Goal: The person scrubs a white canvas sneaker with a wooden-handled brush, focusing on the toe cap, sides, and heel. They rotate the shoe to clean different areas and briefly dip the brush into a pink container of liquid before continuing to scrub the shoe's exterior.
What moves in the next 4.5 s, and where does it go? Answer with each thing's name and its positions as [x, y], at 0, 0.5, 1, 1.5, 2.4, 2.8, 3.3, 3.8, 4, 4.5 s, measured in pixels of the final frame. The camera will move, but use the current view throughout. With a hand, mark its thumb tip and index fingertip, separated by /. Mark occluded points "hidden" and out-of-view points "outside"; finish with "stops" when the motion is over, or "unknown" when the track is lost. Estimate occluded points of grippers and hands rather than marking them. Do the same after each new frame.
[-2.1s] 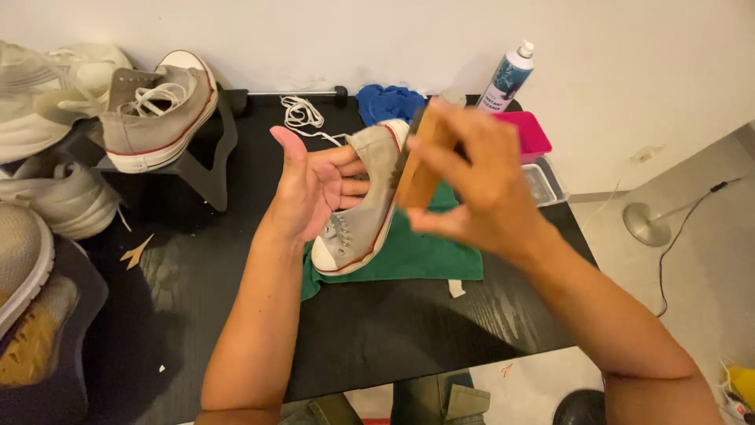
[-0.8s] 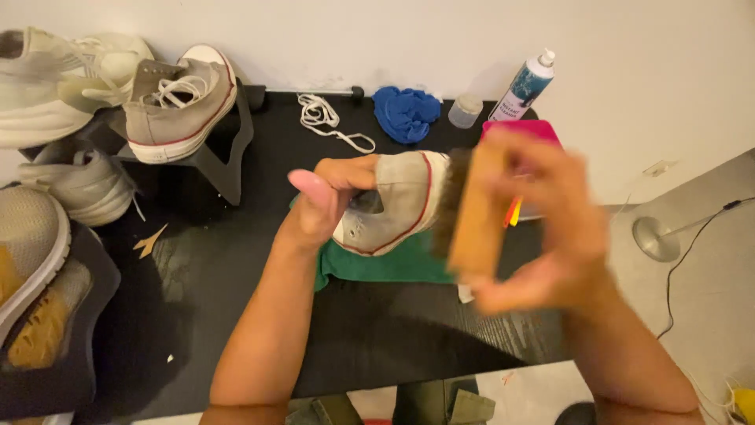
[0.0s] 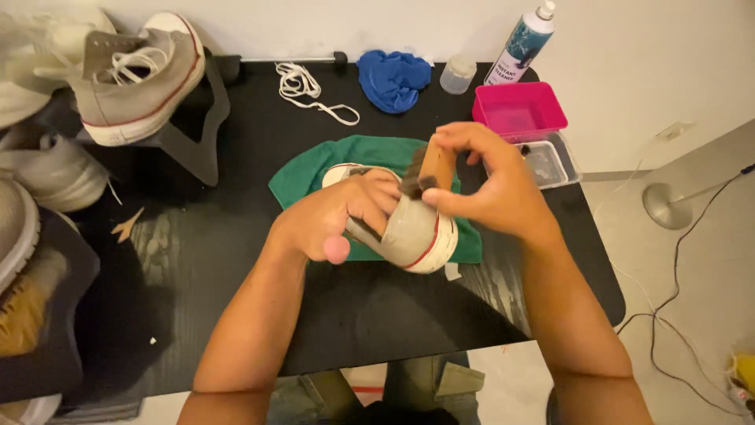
unlaced white canvas sneaker: [403, 224] [342, 269] [318, 281] [327, 269] [336, 257] [337, 282] [345, 283] [337, 266] [341, 270] [333, 267]
wooden shoe brush: [432, 171] [367, 300] [338, 346] [341, 344] [347, 319] [336, 268] [343, 246] [362, 294] [341, 206] [338, 215]
left hand: [329, 272]/[395, 264] [282, 295]/[362, 327] [260, 297]/[322, 287] [238, 266]/[315, 243] [271, 261]/[319, 225] [242, 277]/[321, 228] [243, 282]/[324, 228] [237, 275]/[319, 222] [234, 272]/[320, 217] [226, 267]/[304, 215]
right hand: [426, 200]/[436, 141] [370, 351]/[374, 276] [353, 401]/[332, 333] [357, 388]/[339, 337] [355, 353]/[339, 304] [335, 310]/[336, 267] [332, 285]/[339, 249] [379, 341]/[350, 294] [347, 248]/[335, 197] [342, 259]/[339, 209]

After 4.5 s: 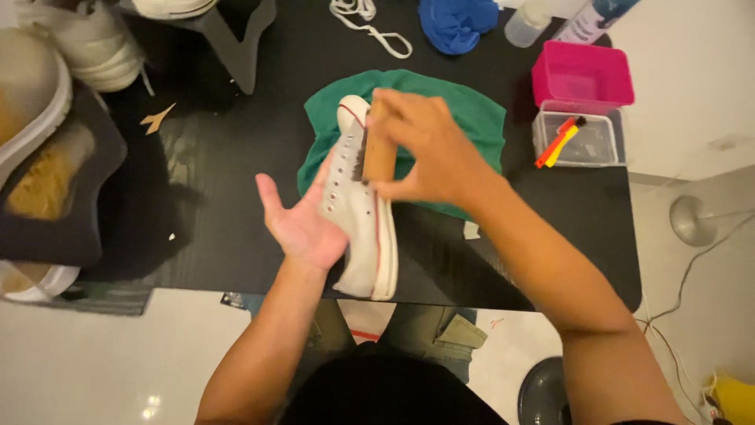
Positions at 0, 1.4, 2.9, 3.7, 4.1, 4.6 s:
unlaced white canvas sneaker: [360, 201] [403, 157] [392, 161] [389, 115] [385, 121] [393, 119]
wooden shoe brush: [377, 144] [499, 142] [589, 101] [624, 133] [638, 129] [604, 106]
left hand: [254, 177]/[339, 141] [400, 136]/[420, 142] [371, 138]/[366, 168] [365, 94]/[352, 125] [361, 110]/[333, 139] [367, 140]/[356, 165]
right hand: [373, 192]/[380, 138] [480, 196]/[525, 103] [565, 115]/[610, 69] [602, 135]/[646, 108] [609, 130]/[660, 101] [581, 119]/[630, 82]

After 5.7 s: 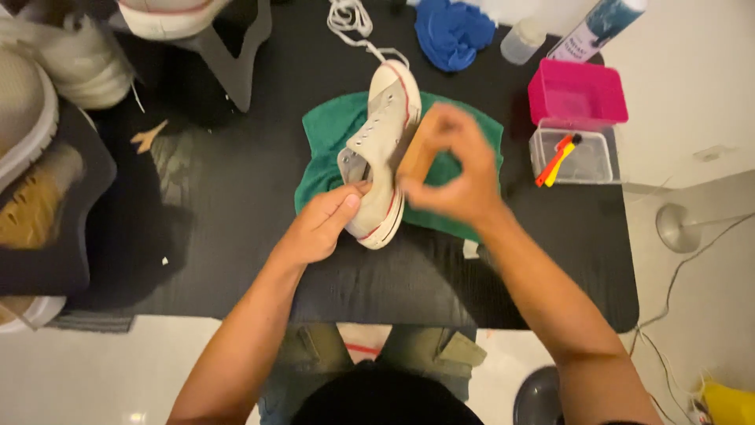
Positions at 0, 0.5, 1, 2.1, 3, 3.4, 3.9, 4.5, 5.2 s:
unlaced white canvas sneaker: [380, 153] [380, 144] [383, 148] [392, 145] [410, 122] [433, 127] [450, 123] [439, 78] [446, 154]
wooden shoe brush: [419, 151] [386, 214] [397, 200] [416, 196] [475, 154] [480, 129] [517, 81] [448, 128] [510, 93]
left hand: [353, 193]/[362, 217] [352, 189]/[358, 220] [354, 200]/[355, 227] [381, 184]/[377, 211] [417, 132]/[432, 152] [455, 94]/[475, 102] [430, 12]/[491, 34] [411, 1]/[457, 32] [412, 17]/[495, 106]
right hand: [399, 184]/[428, 146] [376, 261]/[389, 211] [392, 243]/[395, 185] [399, 239]/[424, 186] [441, 194]/[474, 153] [444, 170]/[477, 128] [479, 121]/[520, 81] [432, 163]/[449, 136] [527, 168]/[496, 84]

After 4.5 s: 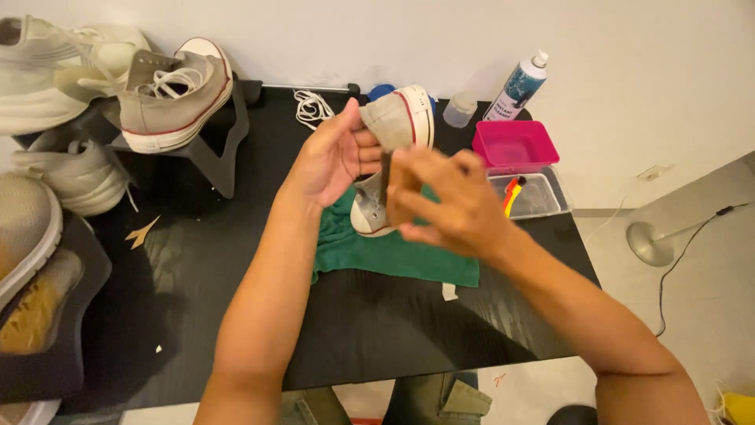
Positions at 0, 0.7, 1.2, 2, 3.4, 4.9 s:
unlaced white canvas sneaker: [387, 153] [398, 212] [399, 213] [418, 210] [372, 206] [357, 169]
wooden shoe brush: [399, 191] [433, 162] [421, 159] [436, 141] [417, 177] [399, 138]
left hand: [353, 104]/[395, 118] [352, 120]/[430, 170] [340, 116]/[431, 168] [362, 124]/[434, 187] [308, 110]/[409, 157] [268, 94]/[382, 123]
right hand: [391, 220]/[401, 197] [461, 215]/[420, 158] [436, 211]/[421, 170] [462, 191]/[436, 145] [436, 234]/[406, 177] [376, 182]/[381, 135]

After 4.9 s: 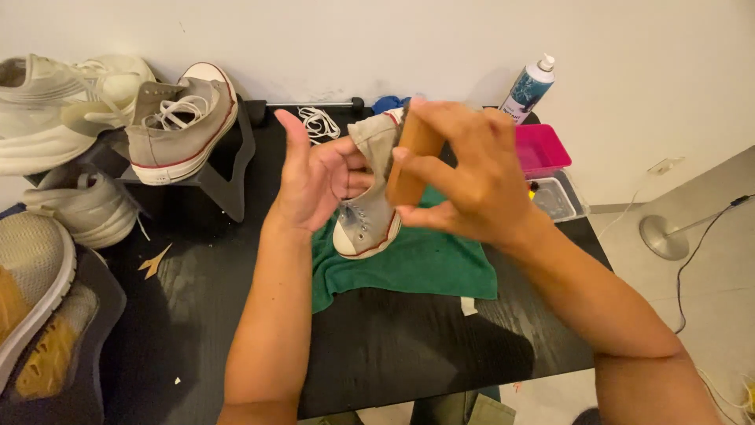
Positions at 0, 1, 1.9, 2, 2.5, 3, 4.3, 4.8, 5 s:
unlaced white canvas sneaker: [370, 189] [366, 172] [365, 171] [360, 172] [383, 178] [391, 185] [397, 181] [392, 229] [391, 226]
wooden shoe brush: [413, 156] [390, 187] [398, 176] [396, 159] [416, 171] [406, 202] [457, 175] [416, 250] [390, 262]
left hand: [278, 120]/[393, 140] [319, 118]/[365, 134] [307, 117]/[362, 120] [313, 122]/[363, 118] [381, 150]/[388, 144] [390, 188]/[386, 177] [405, 235]/[363, 166] [377, 292]/[341, 208] [368, 289]/[342, 212]
right hand: [390, 201]/[395, 155] [380, 220]/[382, 189] [386, 215]/[393, 181] [382, 202]/[393, 161] [399, 205]/[419, 161] [396, 231]/[409, 186] [440, 200]/[476, 154] [401, 277]/[426, 229] [376, 294]/[402, 244]

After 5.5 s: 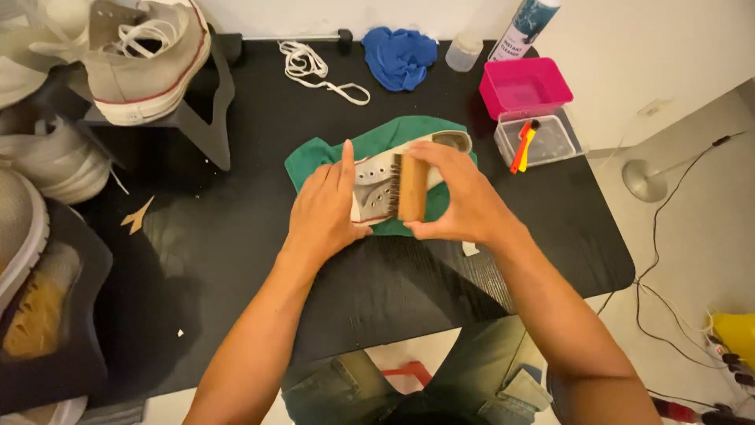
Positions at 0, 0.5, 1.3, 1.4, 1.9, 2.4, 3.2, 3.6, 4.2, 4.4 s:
unlaced white canvas sneaker: [387, 183] [399, 179] [391, 180] [387, 181] [399, 170] [392, 167] [369, 183] [380, 173] stops
wooden shoe brush: [409, 188] [446, 163] [410, 162] [414, 159] [484, 157] [448, 176] [404, 150] [418, 186] [420, 193] [420, 193]
small red brush: [521, 146] [521, 146] [521, 146] [521, 146] [521, 146] [521, 146] [521, 146] [521, 146] [472, 151] [514, 137]
left hand: [363, 233]/[348, 145] [353, 227]/[363, 150] [356, 217]/[375, 153] [353, 217]/[369, 151] [356, 216]/[354, 143] [355, 222]/[332, 138] [351, 236]/[320, 151] [359, 233]/[324, 155] stops
right hand: [409, 226]/[408, 152] [452, 201]/[437, 124] [421, 203]/[411, 121] [422, 205]/[413, 127] [481, 164]/[500, 129] [438, 197]/[474, 150] [390, 180]/[430, 127] [406, 221]/[451, 165] [480, 177]/[484, 177] [523, 156]/[523, 159]

